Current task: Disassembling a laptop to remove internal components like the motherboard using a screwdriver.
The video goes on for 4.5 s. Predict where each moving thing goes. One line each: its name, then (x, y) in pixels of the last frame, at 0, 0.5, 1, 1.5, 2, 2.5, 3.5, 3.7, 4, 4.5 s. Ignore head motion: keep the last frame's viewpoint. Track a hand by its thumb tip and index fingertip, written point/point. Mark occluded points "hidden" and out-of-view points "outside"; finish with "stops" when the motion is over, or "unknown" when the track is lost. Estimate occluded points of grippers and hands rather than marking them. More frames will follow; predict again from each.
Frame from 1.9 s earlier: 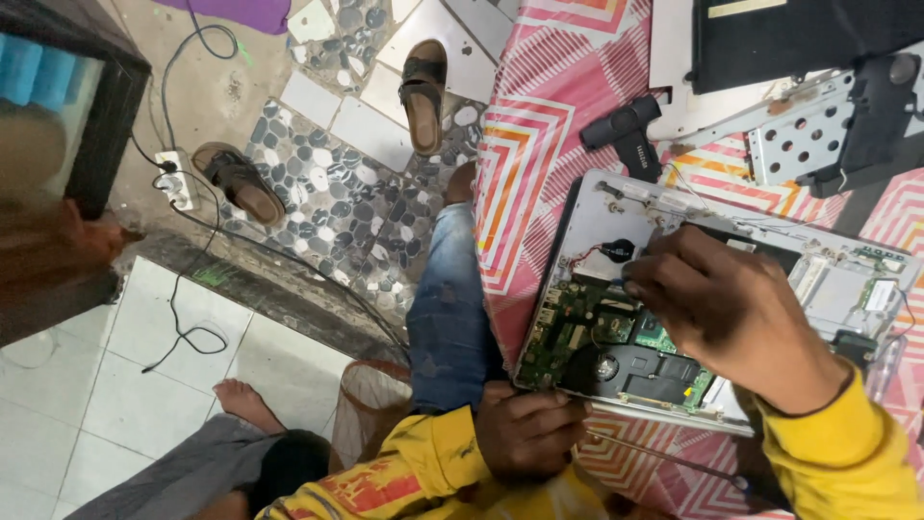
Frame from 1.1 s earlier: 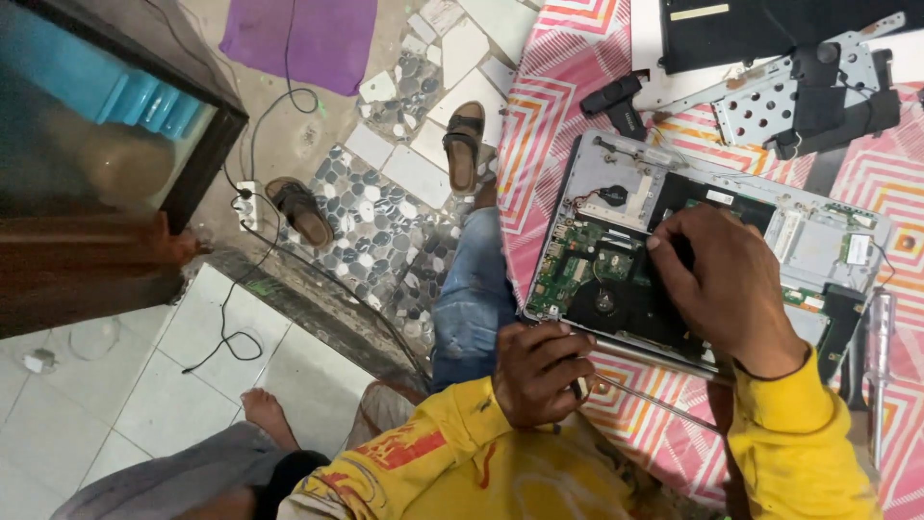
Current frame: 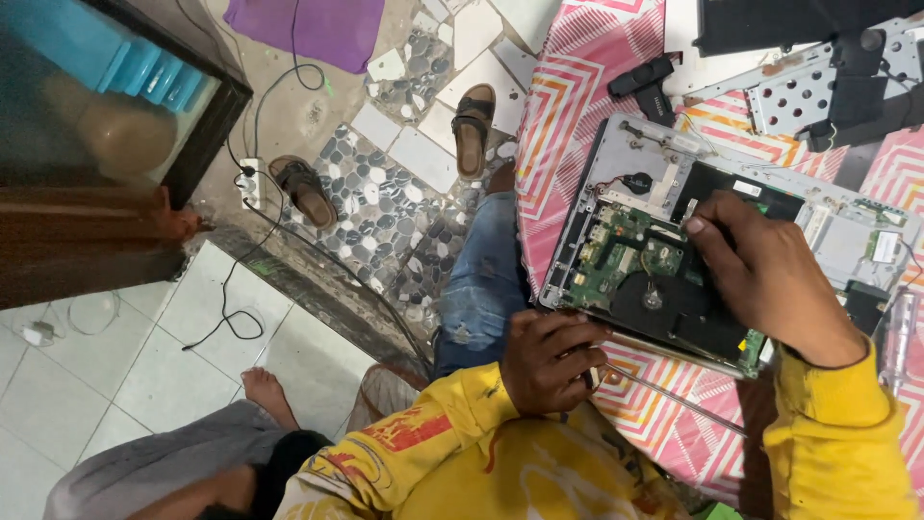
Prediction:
green motherboard with black fan: (658, 283) (868, 250) (888, 86) (871, 110) stops
L-shaped green and black circuit board: (858, 302) (858, 302) (858, 302) (858, 302) (858, 302) (858, 302) (870, 294) (856, 296) (862, 300) (882, 301)
left hand: (592, 367)/(603, 354) (614, 369)/(618, 358) (617, 369)/(622, 362) (617, 361)/(619, 359) (638, 361)/(626, 356) (635, 366)/(632, 359) (812, 288)/(838, 261) (805, 280)/(823, 262) (808, 286)/(830, 268) (806, 266)/(823, 252)
right hand: (698, 233)/(698, 234) outside outside outside/(713, 508) unknown

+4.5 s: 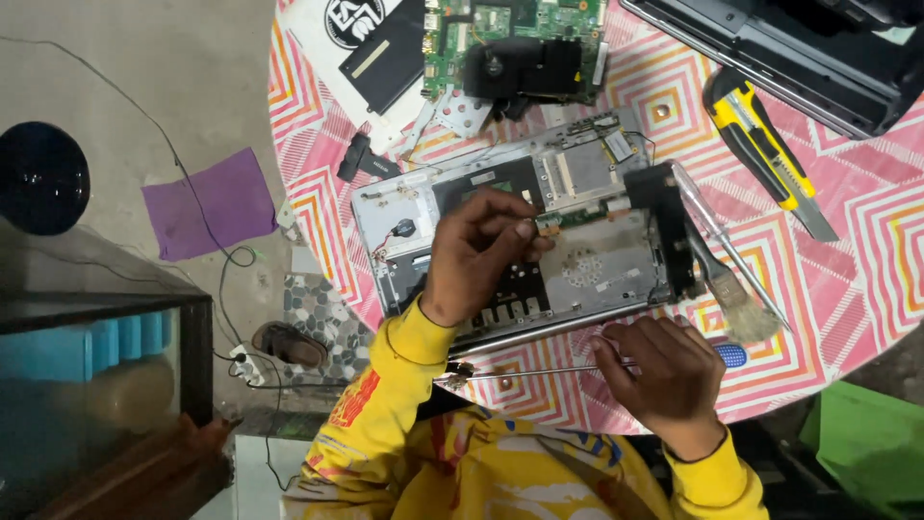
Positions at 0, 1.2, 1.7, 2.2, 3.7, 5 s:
L-shaped green and black circuit board: (635, 196) (510, 30) stops
small wireless card with black wire: (618, 146) (618, 155) (622, 153) hidden (705, 144) hidden
left hand: (522, 229)/(525, 211) (599, 159)/(618, 135) (601, 156)/(612, 142) (622, 137)/(629, 131) (721, 128)/(741, 126) (597, 297)/(601, 292)
right hand: (602, 339)/(609, 339) (604, 345)/(611, 342) (606, 348)/(614, 340) (607, 345)/(613, 338) (609, 339)/(617, 337) (620, 330)/(624, 345)

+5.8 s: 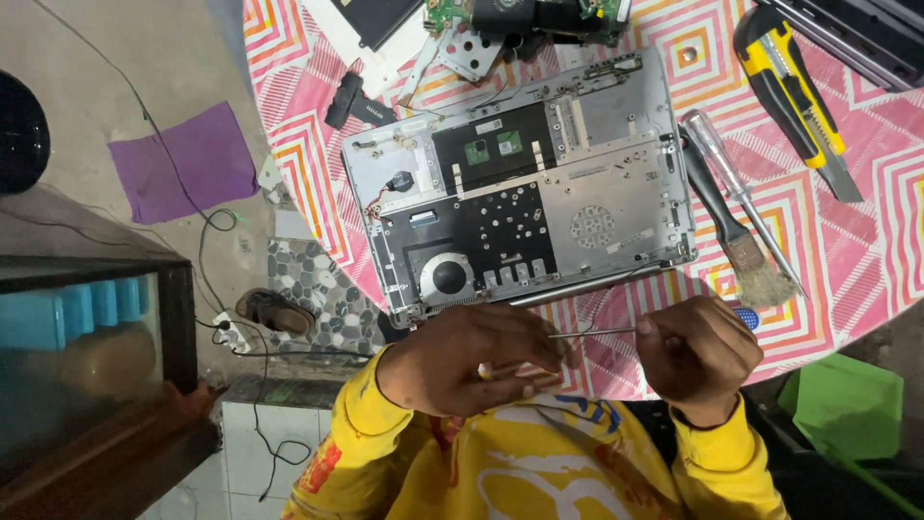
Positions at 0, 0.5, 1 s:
long blue-handled screwdriver: (606, 332) (607, 335) (635, 348)
left hand: (533, 386)/(559, 369) (501, 300)/(514, 270) (599, 108)/(597, 65)
right hand: (646, 313)/(647, 330) (643, 348)/(646, 312) (689, 355)/(704, 337)

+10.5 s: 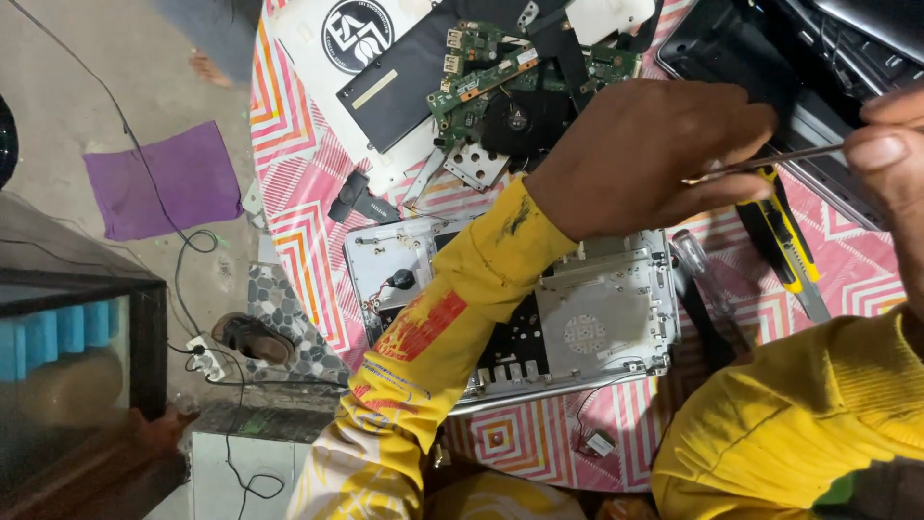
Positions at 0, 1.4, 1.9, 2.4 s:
long blue-handled screwdriver: (823, 150) hidden hidden outside
left hand: (770, 194)/(749, 137) (673, 147)/(691, 124) (635, 189)/(629, 180) (677, 215)/(691, 195)

